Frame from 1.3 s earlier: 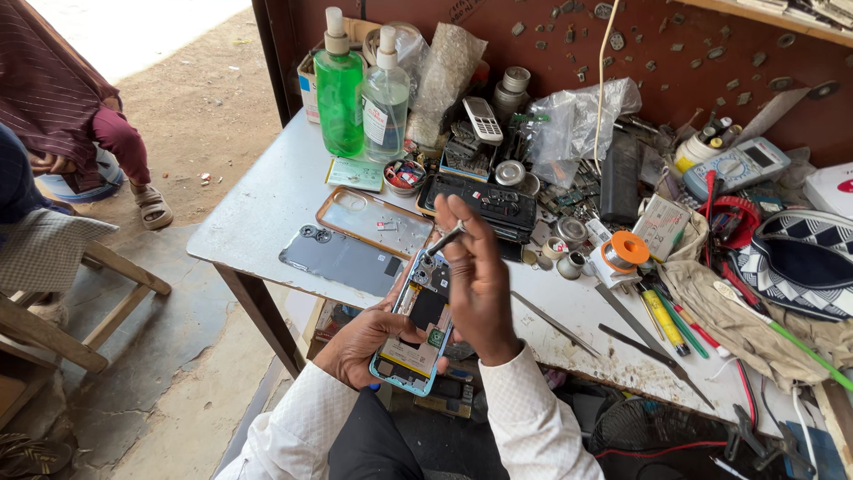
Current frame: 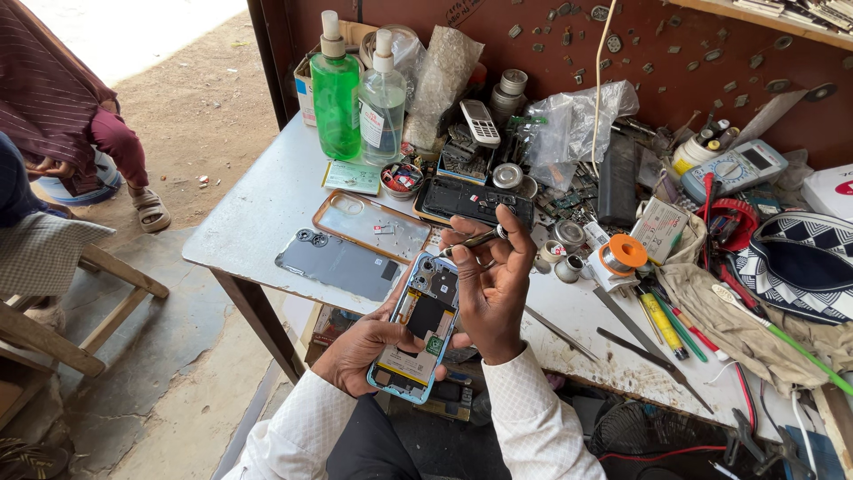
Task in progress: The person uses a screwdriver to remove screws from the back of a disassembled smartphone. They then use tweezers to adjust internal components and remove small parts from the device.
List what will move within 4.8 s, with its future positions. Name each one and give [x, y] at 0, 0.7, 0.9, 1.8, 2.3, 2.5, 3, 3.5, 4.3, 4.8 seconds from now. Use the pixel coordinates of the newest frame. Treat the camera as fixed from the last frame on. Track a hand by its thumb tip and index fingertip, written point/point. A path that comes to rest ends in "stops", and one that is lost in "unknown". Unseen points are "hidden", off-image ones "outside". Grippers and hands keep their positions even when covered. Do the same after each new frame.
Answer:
opened light blue smartphone: [416, 328] [415, 328] [416, 329] [418, 329] [422, 333] [421, 335] [423, 340] stops
dark precision screwdriver with silver cap: [473, 239] [467, 237] [467, 238] [463, 237] [561, 274] [565, 291] [580, 300] stops
silver metal tweezers: [561, 333] [561, 333] [561, 333] [561, 333] [561, 333] [561, 333] [550, 326] [570, 293] [573, 283] [488, 275]
left hand: [416, 349]/[418, 265] [416, 350]/[422, 266] [417, 350]/[422, 268] [419, 346]/[430, 284] [416, 359]/[427, 264] [413, 364]/[428, 267] [412, 370]/[428, 270] [416, 372]/[432, 272] stops
right hand: [458, 252]/[497, 209] [453, 246]/[490, 206] [452, 246]/[489, 207] [444, 251]/[472, 214] [564, 286]/[565, 257] [574, 309]/[577, 285] [546, 331]/[549, 316] [557, 295]/[560, 286] [550, 292]/[562, 280] [472, 288]/[480, 277]

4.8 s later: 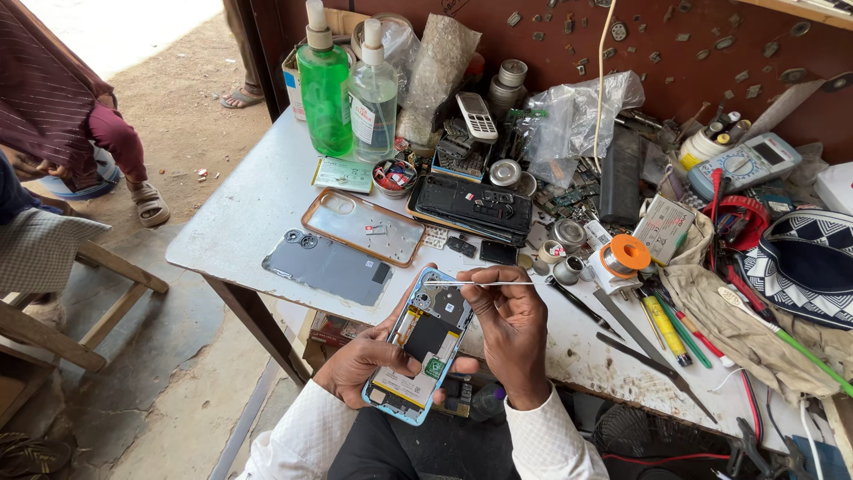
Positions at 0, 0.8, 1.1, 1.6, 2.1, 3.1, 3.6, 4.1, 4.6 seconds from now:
silver metal tweezers: [480, 283] [479, 262] [477, 254] [466, 225] [504, 228] [478, 277] [474, 274] [513, 261] [540, 323]
left hand: [405, 379]/[431, 274] [408, 368]/[439, 282] [411, 367]/[441, 280] [408, 380]/[437, 290] [405, 393]/[431, 292] [415, 385]/[436, 291] [414, 383]/[439, 292] [412, 386]/[436, 286] [404, 386]/[430, 292]
right hand: [468, 289]/[476, 278] [460, 271]/[466, 264] [467, 262]/[472, 256] [452, 237]/[455, 230] [496, 234]/[506, 224] [449, 284]/[465, 273] [444, 282]/[460, 271] [476, 268]/[488, 256] [570, 336]/[573, 314]

